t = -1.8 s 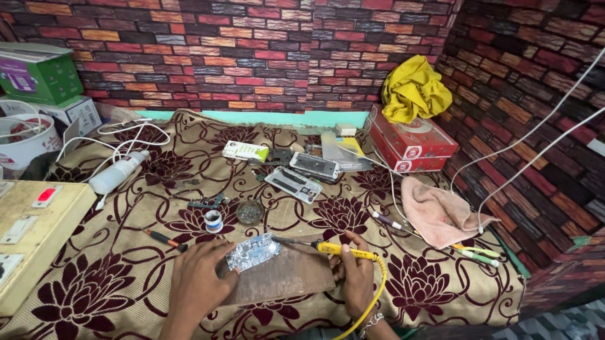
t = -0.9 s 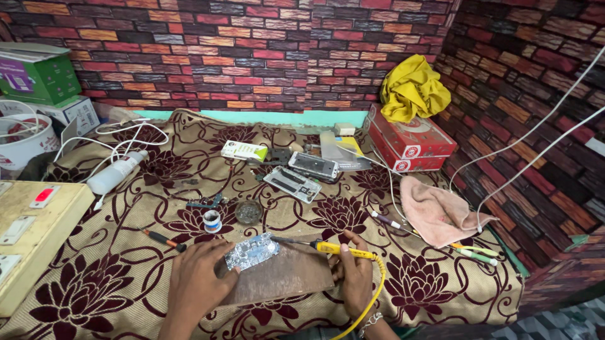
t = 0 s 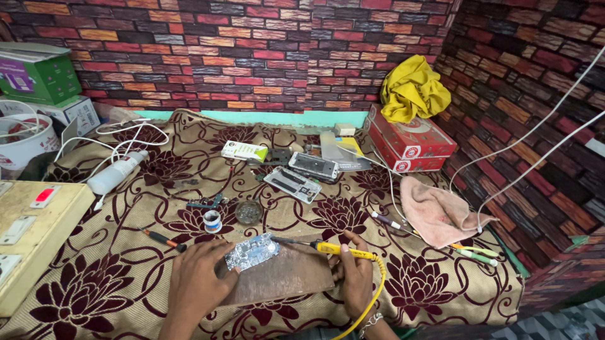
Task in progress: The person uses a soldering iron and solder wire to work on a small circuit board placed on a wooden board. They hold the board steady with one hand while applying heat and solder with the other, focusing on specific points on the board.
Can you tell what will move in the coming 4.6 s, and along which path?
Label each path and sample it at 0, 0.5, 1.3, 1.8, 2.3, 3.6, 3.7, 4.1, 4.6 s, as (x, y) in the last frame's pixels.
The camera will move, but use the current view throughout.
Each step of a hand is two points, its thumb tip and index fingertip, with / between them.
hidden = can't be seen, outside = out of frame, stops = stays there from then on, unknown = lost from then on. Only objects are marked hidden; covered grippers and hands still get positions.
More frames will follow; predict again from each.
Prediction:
right hand: (344, 244)/(343, 232) (345, 244)/(343, 233) (346, 243)/(344, 232) (344, 243)/(342, 231) (345, 242)/(343, 230) (351, 235)/(351, 220) (351, 233)/(350, 218) (349, 229)/(348, 214) (350, 227)/(349, 213)

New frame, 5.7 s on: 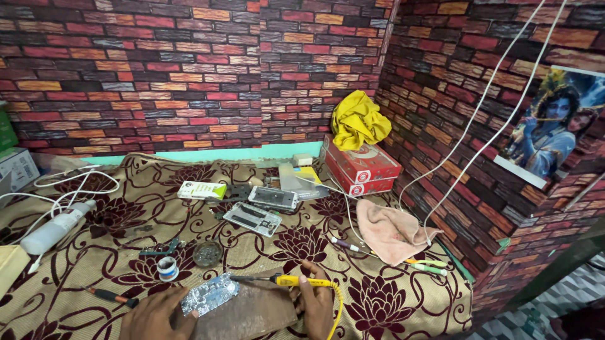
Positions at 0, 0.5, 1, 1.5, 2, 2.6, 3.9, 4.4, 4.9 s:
left hand: (204, 308)/(189, 276) (199, 308)/(187, 277) (198, 305)/(188, 274) (196, 307)/(186, 278) (191, 314)/(187, 283) (188, 315)/(186, 285) (179, 316)/(180, 285) stops
right hand: (300, 267)/(300, 251) (301, 268)/(300, 253) (300, 271)/(299, 255) (301, 273)/(299, 260) (307, 271)/(292, 274) (312, 267)/(297, 277) (313, 264)/(299, 273) stops

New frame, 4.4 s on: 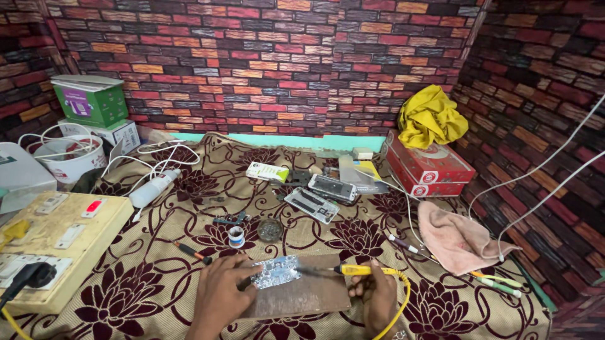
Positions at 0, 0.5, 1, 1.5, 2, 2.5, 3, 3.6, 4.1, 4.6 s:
right hand: (376, 262)/(359, 268) (376, 261)/(361, 267) (375, 261)/(359, 267) (378, 260)/(361, 267) (377, 261)/(359, 269) (377, 261)/(356, 267) (382, 261)/(361, 266) (364, 262)/(355, 258) stops

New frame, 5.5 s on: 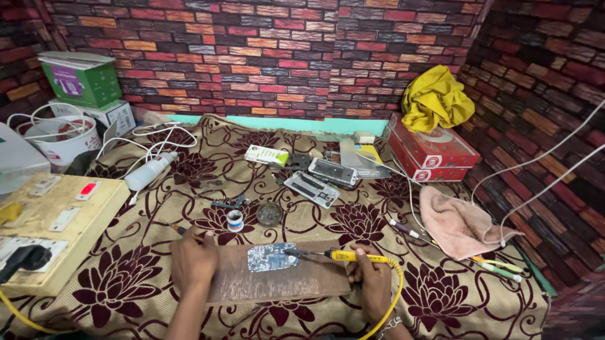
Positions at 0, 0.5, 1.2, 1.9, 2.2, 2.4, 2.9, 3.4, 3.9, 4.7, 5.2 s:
yellow soldering iron: (344, 255) (347, 250) (359, 248) (358, 247) (359, 247) (361, 246) (360, 246) (336, 253) (323, 255) (321, 253) (317, 251)
orange and black screwdriver: (183, 231) (202, 225) (222, 226) (239, 242) (237, 242) (230, 227) (252, 231) (237, 234) (224, 231) stops
left hand: (208, 234)/(190, 226) (200, 231)/(187, 217) (209, 239)/(213, 227) (230, 249)/(237, 231) (232, 249)/(237, 237) (231, 234)/(235, 224) (255, 231)/(253, 232) (241, 231)/(240, 232) (229, 228)/(227, 227) stops
right hand: (360, 251)/(349, 247) (362, 245)/(353, 241) (382, 241)/(361, 246) (383, 240)/(360, 244) (385, 239)/(362, 244) (388, 239)/(364, 242) (387, 240)/(363, 243) (358, 248)/(347, 253) (340, 253)/(329, 252) (340, 246)/(327, 249) (338, 245)/(325, 251)

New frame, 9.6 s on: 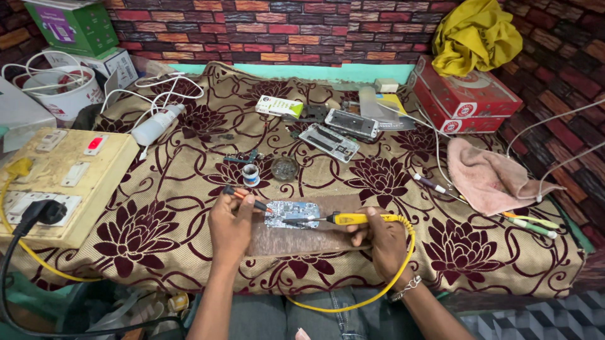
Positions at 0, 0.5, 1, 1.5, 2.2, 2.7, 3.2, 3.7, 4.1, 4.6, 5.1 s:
yellow soldering iron: (350, 219) (349, 219) (349, 221) (348, 220) (347, 219) (345, 220) (346, 222) (352, 226) (353, 228) stops
orange and black screwdriver: (249, 199) (249, 200) (250, 205) (250, 206) (248, 206) (246, 206) (248, 208) (253, 211) (255, 212) stops
left hand: (251, 196)/(252, 197) (251, 197)/(251, 196) (251, 201)/(252, 201) (252, 203)/(253, 201) (249, 201)/(252, 200) (247, 204)/(249, 203) (251, 204)/(250, 203) (254, 209)/(256, 208) stops
right hand: (372, 210)/(354, 216) (371, 210)/(353, 218) (372, 211)/(354, 218) (371, 211)/(353, 218) (370, 211)/(353, 217) (368, 210)/(350, 217) (370, 213)/(353, 219) (375, 216)/(358, 223) (375, 219)/(359, 225) stops

